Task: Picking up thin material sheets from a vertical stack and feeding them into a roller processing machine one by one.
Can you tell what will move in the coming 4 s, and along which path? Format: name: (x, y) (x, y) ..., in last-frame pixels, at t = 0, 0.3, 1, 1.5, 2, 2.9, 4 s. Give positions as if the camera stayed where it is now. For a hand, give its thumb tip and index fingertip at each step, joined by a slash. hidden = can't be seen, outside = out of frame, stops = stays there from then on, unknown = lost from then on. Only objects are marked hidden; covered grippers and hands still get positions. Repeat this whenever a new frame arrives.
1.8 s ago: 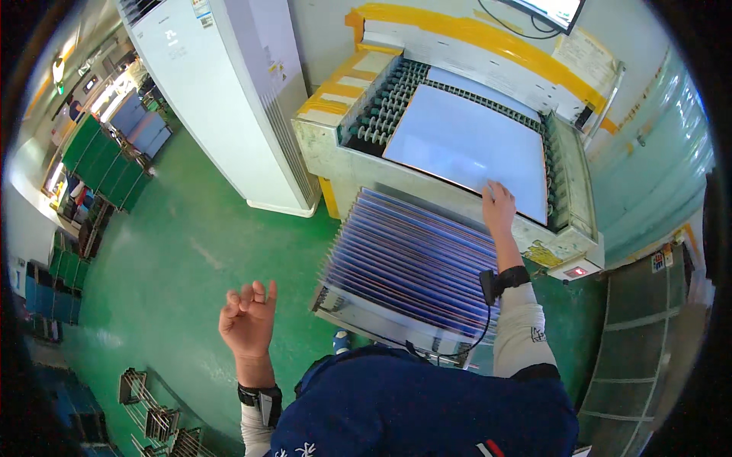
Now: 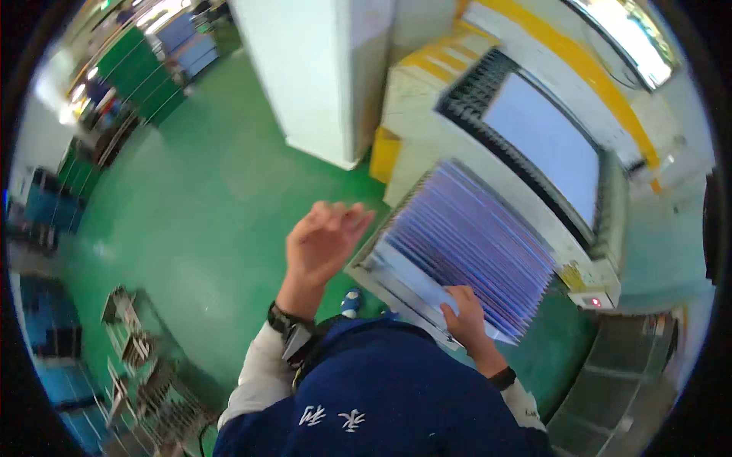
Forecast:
pale blue sheet: (426, 291) (445, 291) hidden hidden hidden hidden hidden
left hand: (318, 218)/(323, 223) (309, 215)/(309, 218) (483, 280)/(492, 252) (477, 277)/(491, 250) (490, 282)/(494, 252) (486, 283)/(493, 254) (484, 276)/(493, 249)
right hand: (444, 306)/(447, 291) (452, 285)/(454, 280) (572, 307)/(566, 307) (567, 305)/(563, 304) (565, 302)/(560, 304) (567, 305)/(562, 306) (569, 299)/(562, 297)

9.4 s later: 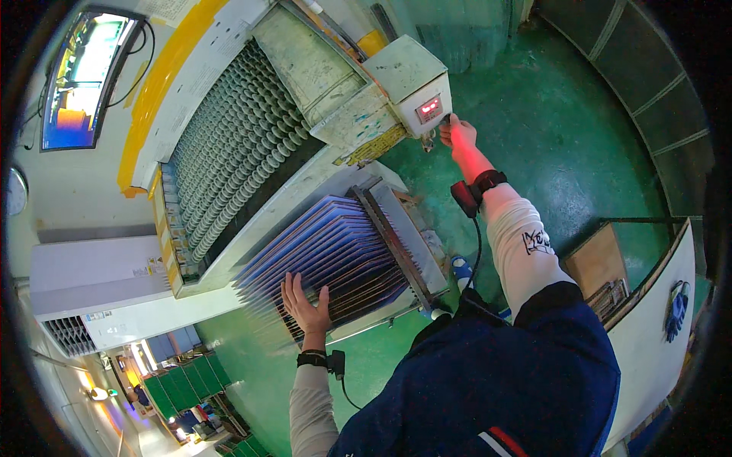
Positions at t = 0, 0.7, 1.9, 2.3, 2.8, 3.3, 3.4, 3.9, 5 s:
pale blue sheet: hidden hidden hidden hidden hidden (326, 332) (326, 332) (319, 336) (325, 305)
left hand: (324, 288)/(297, 275) (324, 288)/(298, 276) (325, 287)/(298, 275) (323, 288)/(297, 276) (329, 283)/(301, 272) (334, 279)/(306, 269) (331, 282)/(305, 272) (261, 412)/(260, 393) outside
right hand: (450, 113)/(446, 121) (449, 113)/(445, 122) (450, 113)/(446, 121) (449, 113)/(446, 121) (432, 150)/(433, 158) (355, 266)/(351, 260) (350, 301)/(344, 294) (337, 331)/(326, 324) (336, 305)/(331, 290)

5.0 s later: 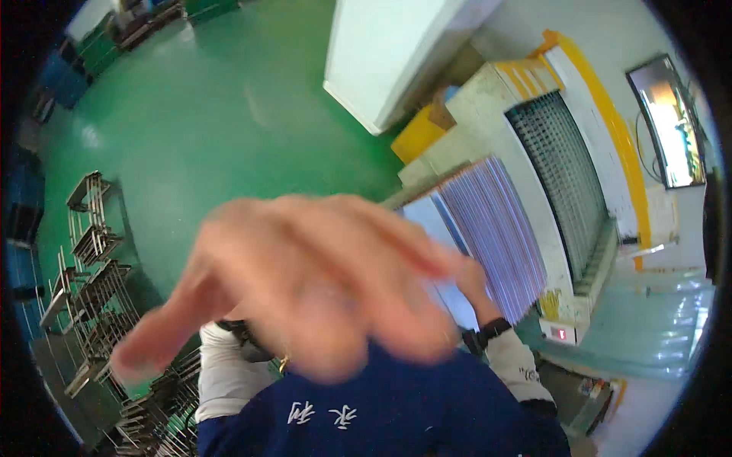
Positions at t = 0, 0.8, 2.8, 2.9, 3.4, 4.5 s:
pale blue sheet: (440, 246) (503, 251) (572, 174) (571, 169) (573, 165) (584, 161)
left hand: (159, 350)/(312, 355) (141, 345)/(171, 359) (600, 311)/(613, 339) (619, 323)/(626, 346) (551, 312)/(589, 162) (354, 173)/(448, 141)
right hand: (455, 268)/(464, 260) (554, 284)/(558, 278) (558, 193)/(561, 186) (557, 187)/(561, 181) (558, 180)/(564, 173) (466, 277)/(470, 263)

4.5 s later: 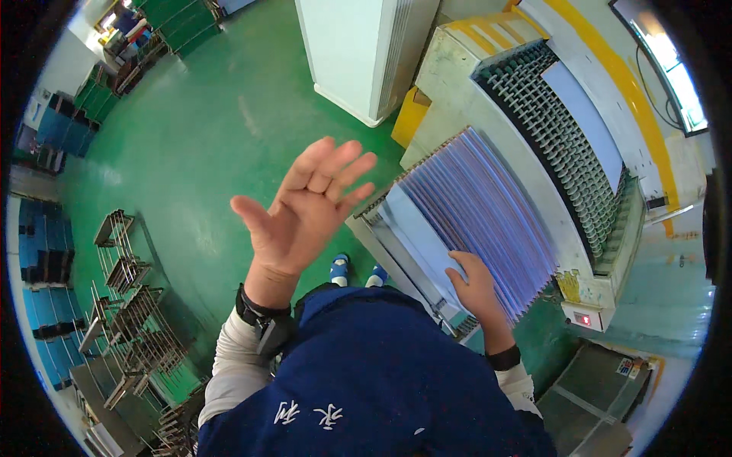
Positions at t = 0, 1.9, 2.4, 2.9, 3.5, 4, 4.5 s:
pale blue sheet: (426, 249) (483, 247) (588, 172) (575, 168) (582, 151) (586, 144) (587, 136)
left hand: (217, 204)/(327, 137) (245, 183)/(269, 190) (269, 161)/(310, 158) (268, 176)/(306, 168) (304, 178)/(340, 166) (307, 191)/(347, 179) (293, 202)/(339, 169)
right hand: (450, 271)/(454, 254) (518, 274)/(524, 280) (619, 270)/(616, 257) (571, 218)/(572, 217) (574, 195)/(564, 194) (557, 174)/(566, 167) (564, 156)/(572, 150)

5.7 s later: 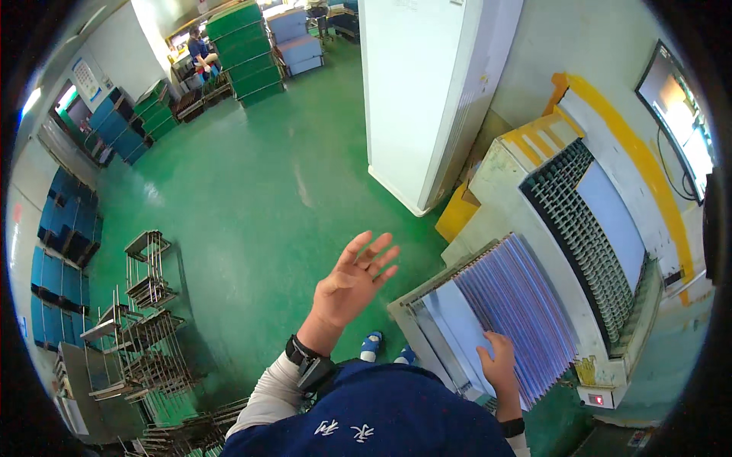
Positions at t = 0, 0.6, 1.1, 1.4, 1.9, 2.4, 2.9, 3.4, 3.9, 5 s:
pale blue sheet: (463, 334) (461, 332) (460, 331) (462, 331) (463, 331) (464, 331) (470, 334) (532, 334) (596, 283) (599, 243)
left hand: (355, 280)/(368, 236) (304, 276)/(303, 281) (302, 259)/(296, 264) (305, 248)/(301, 253) (300, 246)/(298, 250) (312, 243)/(311, 247) (308, 251)/(307, 261) (342, 248)/(341, 256) (366, 247)/(363, 252) (353, 251)/(352, 250)
right hand: (479, 350)/(486, 336) (481, 343)/(490, 331) (478, 344)/(488, 332) (482, 344)/(492, 339) (484, 345)/(493, 345) (485, 345)/(494, 343) (490, 345)/(500, 340) (577, 370)/(585, 360) (607, 360)/(604, 346) (593, 279)/(584, 279)

